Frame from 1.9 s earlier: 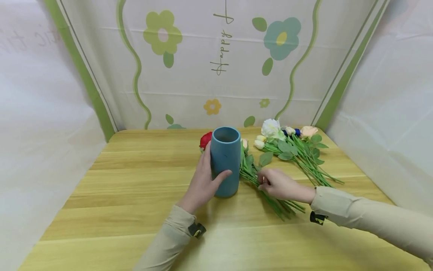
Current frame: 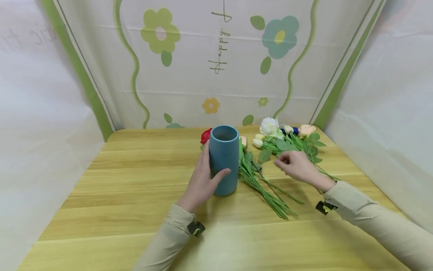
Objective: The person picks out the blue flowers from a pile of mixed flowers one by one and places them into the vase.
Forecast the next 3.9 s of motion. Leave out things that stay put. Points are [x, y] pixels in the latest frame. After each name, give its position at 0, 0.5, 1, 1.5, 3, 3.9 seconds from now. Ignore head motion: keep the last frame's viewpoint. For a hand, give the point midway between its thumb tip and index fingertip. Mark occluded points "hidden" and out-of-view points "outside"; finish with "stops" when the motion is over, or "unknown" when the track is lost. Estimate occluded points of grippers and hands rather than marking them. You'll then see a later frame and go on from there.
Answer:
large white flower: [269, 126] [269, 126] [269, 126] [270, 127] [264, 113] [242, 111]
right hand: [277, 165] [311, 156] [315, 161] [321, 161] [307, 157] [288, 169]

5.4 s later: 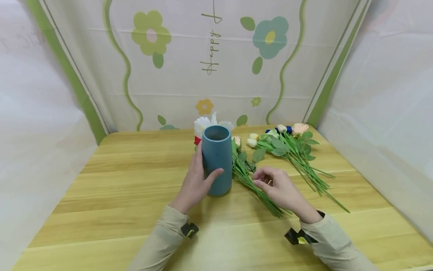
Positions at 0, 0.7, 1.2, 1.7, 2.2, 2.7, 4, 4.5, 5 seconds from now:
right hand: [254, 183] [253, 185] [253, 185] [252, 186] [251, 191] [250, 192] [309, 164] stops

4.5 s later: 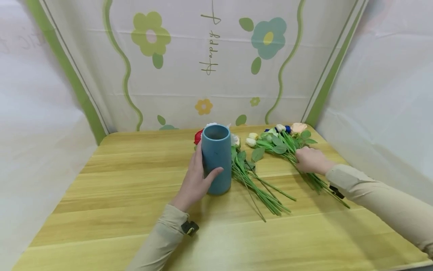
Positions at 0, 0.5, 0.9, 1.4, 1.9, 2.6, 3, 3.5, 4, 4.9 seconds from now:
pale green rose: [272, 133] [270, 130] [265, 127] [255, 131] [246, 130] [238, 120] [227, 115] [214, 118] [203, 127] [197, 134]
right hand: [303, 164] [306, 162] [298, 161] [286, 165] [273, 167] [258, 164] [251, 162] [243, 163] [235, 170] [245, 163]

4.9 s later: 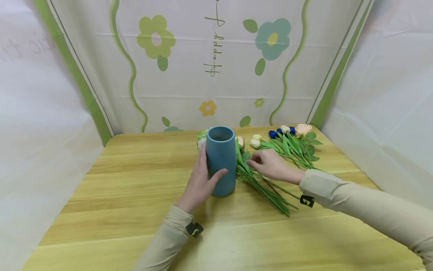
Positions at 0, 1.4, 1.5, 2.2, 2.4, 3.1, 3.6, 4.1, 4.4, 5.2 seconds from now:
pale yellow tulip: [256, 137] [256, 137] [256, 137] [258, 133] [256, 130] [256, 122] [252, 120] [242, 122] [234, 123] [212, 124]
right hand: [249, 165] [300, 160] [300, 159] [301, 157] [300, 156] [293, 156] [292, 153] [287, 153] [282, 154] [254, 161]

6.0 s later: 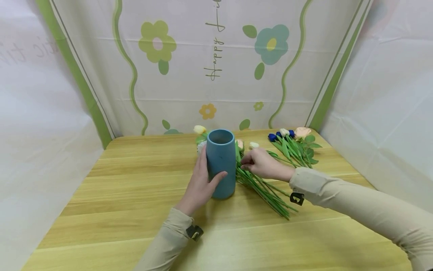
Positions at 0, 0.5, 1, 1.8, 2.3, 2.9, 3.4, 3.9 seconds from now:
right hand: [241, 169] [249, 168] [245, 172] [245, 172] [246, 172] [252, 166] [269, 157] [286, 154]

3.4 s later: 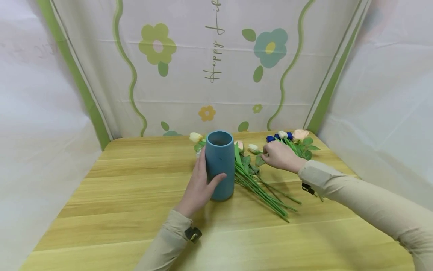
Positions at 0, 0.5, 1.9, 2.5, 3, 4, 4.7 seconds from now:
white tulip: [253, 148] [253, 148] [253, 148] [254, 147] [251, 141] [237, 131] [226, 129]
right hand: [267, 158] [284, 155] [289, 165] [291, 163] [289, 161] [264, 162] [254, 164]

